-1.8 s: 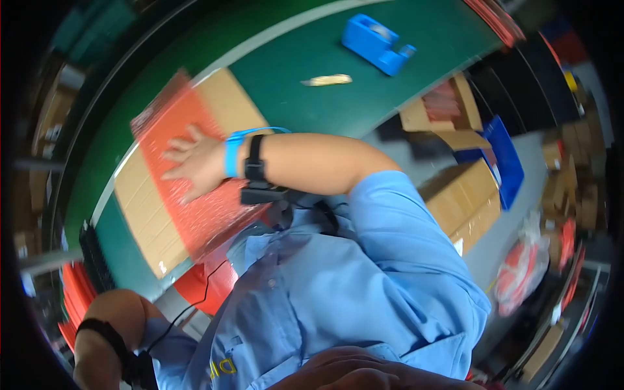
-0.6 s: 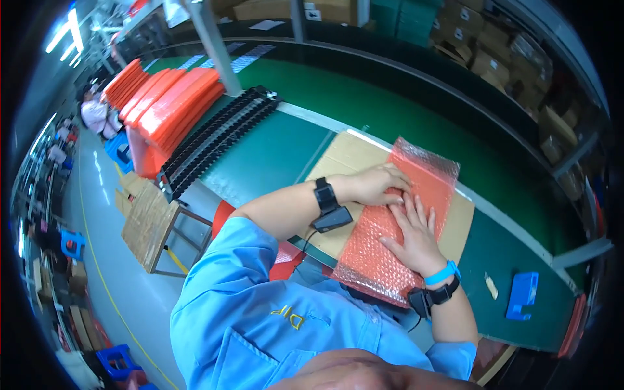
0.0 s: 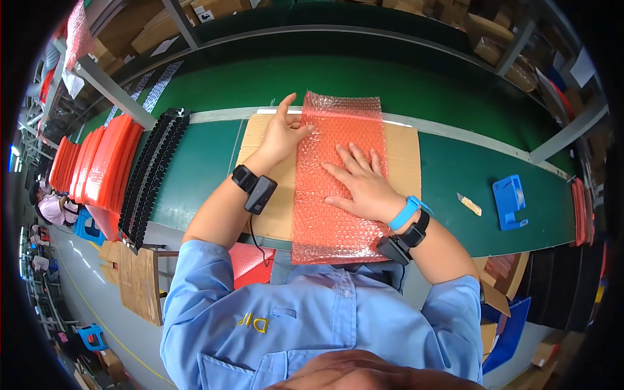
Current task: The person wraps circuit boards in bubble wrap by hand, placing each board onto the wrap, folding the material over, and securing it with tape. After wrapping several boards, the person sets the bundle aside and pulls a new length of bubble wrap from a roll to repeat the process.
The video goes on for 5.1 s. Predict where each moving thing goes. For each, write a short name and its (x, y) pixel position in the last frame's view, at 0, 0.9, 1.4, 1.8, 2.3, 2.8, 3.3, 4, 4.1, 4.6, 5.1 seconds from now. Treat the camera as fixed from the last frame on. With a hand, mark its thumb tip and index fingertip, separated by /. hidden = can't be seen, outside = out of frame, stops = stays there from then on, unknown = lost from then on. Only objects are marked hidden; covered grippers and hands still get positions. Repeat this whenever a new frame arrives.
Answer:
red bubble wrap strip: (339, 177) (339, 177) (339, 177) (339, 177) (339, 177) (339, 177) (326, 177) (352, 174) (356, 178) (376, 221) (376, 157)
white keyboard circuit board: (163, 85) (163, 85) (163, 85) (200, 62) (217, 51) (374, 192) (342, 154) (321, 201) (323, 203) (339, 210) (440, 63)
left hand: (311, 124)/(302, 101) (196, 92)/(183, 94) (189, 100)/(175, 105) (201, 91)/(176, 92) (216, 76)/(193, 78) (277, 185)/(323, 133) (314, 117)/(319, 113) (279, 162)/(319, 142) (292, 173)/(317, 139) (310, 251)/(335, 183) (281, 268)/(287, 260)
right hand: (329, 201)/(326, 163) (336, 203)/(330, 166) (338, 212)/(335, 174) (337, 208)/(332, 170) (334, 201)/(330, 167) (407, 134)/(359, 145) (361, 140)/(356, 119) (346, 201)/(344, 175) (345, 210)/(345, 180) (413, 211)/(392, 163) (529, 54)/(505, 25)

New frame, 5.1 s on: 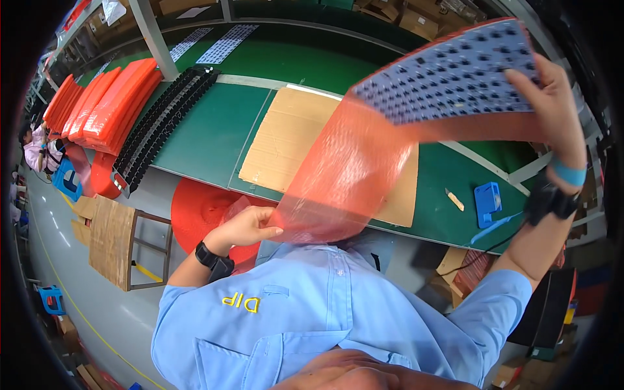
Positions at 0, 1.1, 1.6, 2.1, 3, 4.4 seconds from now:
red bubble wrap strip: (395, 132) (362, 164) (360, 156) (360, 156) (357, 171) (414, 141)
white keyboard circuit board: (450, 76) (358, 150) (352, 144) (352, 144) hidden hidden
white keyboard circuit board: (227, 44) (227, 44) (263, 41) (395, 76) (357, 147) (416, 125)
left hand: (282, 231)/(288, 225) (269, 102)/(258, 105) (259, 67)/(236, 51) (317, 147)/(313, 120) (312, 192)/(305, 180) (310, 211)/(312, 195)
right hand: (509, 74)/(499, 57) (329, 209)/(337, 179) (329, 205)/(332, 180) (333, 200)/(334, 173) (387, 128)/(371, 107) (490, 69)/(479, 41)

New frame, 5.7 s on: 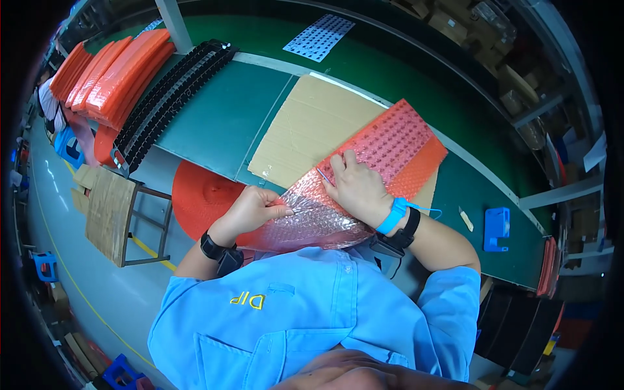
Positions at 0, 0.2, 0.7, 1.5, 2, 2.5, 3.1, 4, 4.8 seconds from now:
red bubble wrap strip: (380, 166) (382, 162) (380, 172) (380, 172) (380, 172) (376, 175) (385, 166) (361, 200) (359, 199)
white keyboard circuit board: (319, 37) (319, 37) (344, 41) (387, 123) (393, 148) (375, 155) (383, 149) (378, 220) (367, 213)
left hand: (286, 210)/(283, 211) (273, 194)/(267, 191) (345, 67)/(321, 46) (255, 128)/(323, 134) (328, 182)/(318, 134) (324, 182)/(321, 157) (318, 174)/(320, 154) (275, 198)/(277, 195) (280, 199)/(284, 183)
right hand: (327, 183)/(341, 164) (326, 183)/(331, 159) (320, 179)/(321, 158) (423, 118)/(409, 106) (406, 171)/(395, 147) (418, 130)/(429, 121) (420, 115)/(420, 110) (414, 227)/(422, 218) (425, 233)/(429, 223)

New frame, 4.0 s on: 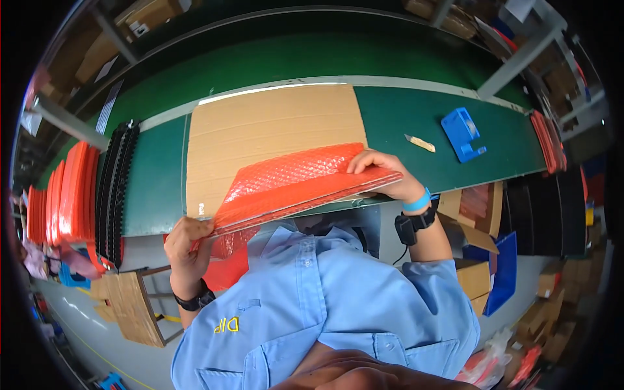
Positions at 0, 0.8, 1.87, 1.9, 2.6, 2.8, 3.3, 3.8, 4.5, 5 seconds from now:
red bubble wrap strip: (297, 187) (299, 186) (306, 138) (306, 138) (297, 137) (295, 133) (295, 133) (295, 133) (295, 133) (298, 141)
white keyboard circuit board: (307, 203) (299, 200) (307, 107) (306, 107) (274, 119) (277, 116) (277, 116) (277, 116) hidden hidden
white keyboard circuit board: (108, 107) (108, 107) (108, 107) (108, 107) (108, 107) (108, 107) (152, 84) (196, 42) (279, 113) (267, 127)
left hand: (212, 233)/(208, 231) (215, 232)/(209, 218) (220, 238)/(220, 235) (223, 239)/(222, 236) (235, 277)/(231, 270) (185, 238)/(176, 226) (159, 112)/(132, 104) (166, 72)/(187, 69) (233, 181)/(215, 160) (240, 176)/(228, 160)
right hand: (360, 185)/(362, 171) (367, 186)/(367, 174) (285, 132)/(284, 112) (276, 155)/(274, 131) (244, 187)/(243, 148) (244, 180)/(231, 139) (241, 182)/(231, 145) (236, 175)/(231, 134) (294, 47)/(293, 45) (292, 69)/(297, 63)

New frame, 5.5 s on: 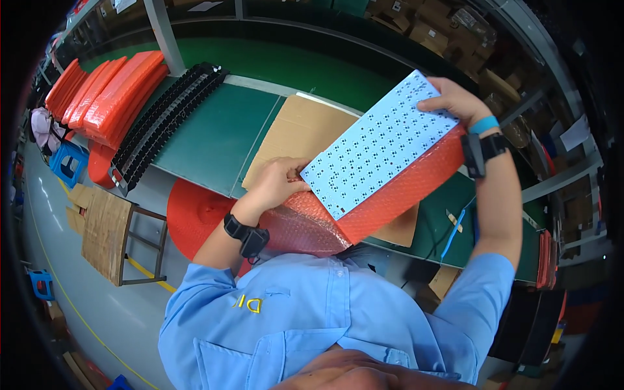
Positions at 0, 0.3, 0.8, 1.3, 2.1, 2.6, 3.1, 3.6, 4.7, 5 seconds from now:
red bubble wrap strip: (390, 166) (439, 144) (332, 193) (362, 176) (361, 172) (363, 174) (361, 170) (349, 174) (337, 211) (336, 210)
white keyboard circuit board: (380, 144) (448, 118) (404, 135) (347, 157) (349, 156) (346, 153) (358, 151) (354, 162) (400, 213) (402, 214)
left hand: (304, 186)/(307, 166) (295, 220)/(294, 208) (267, 216)/(271, 220) (231, 239)/(237, 235) (292, 191)/(286, 180) (296, 189)/(289, 184) (297, 187)/(285, 187) (293, 188)/(282, 184) (253, 203)/(249, 191) (254, 202)/(246, 188)
right hand: (417, 105)/(410, 91) (504, 94)/(494, 44) (388, 151)/(389, 127) (308, 200)/(315, 172) (308, 193)/(312, 166) (317, 203)/(318, 168) (310, 204)/(314, 187) (379, 120)/(382, 124) (400, 229)/(431, 214) (392, 236)/(414, 233)

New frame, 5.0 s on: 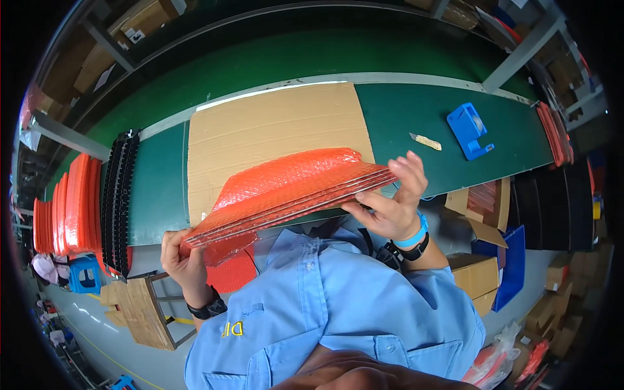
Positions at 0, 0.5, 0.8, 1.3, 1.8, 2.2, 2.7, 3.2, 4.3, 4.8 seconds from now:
red bubble wrap strip: (291, 195) (293, 194) (290, 194) (292, 192) (293, 191) (293, 191) (292, 191) (305, 134) (304, 143) (318, 134)
white keyboard circuit board: (293, 208) (294, 207) (291, 207) (292, 205) (293, 204) (294, 204) (294, 202) (294, 124) (291, 127) (288, 131)
left hand: (204, 236)/(190, 229) (200, 237)/(188, 230) (199, 237)/(188, 229) (200, 236)/(188, 229) (201, 236)/(188, 229) (202, 236)/(189, 229) (197, 234)/(186, 228) (247, 173)/(234, 183) (243, 256)/(237, 252) (211, 223)/(211, 217)

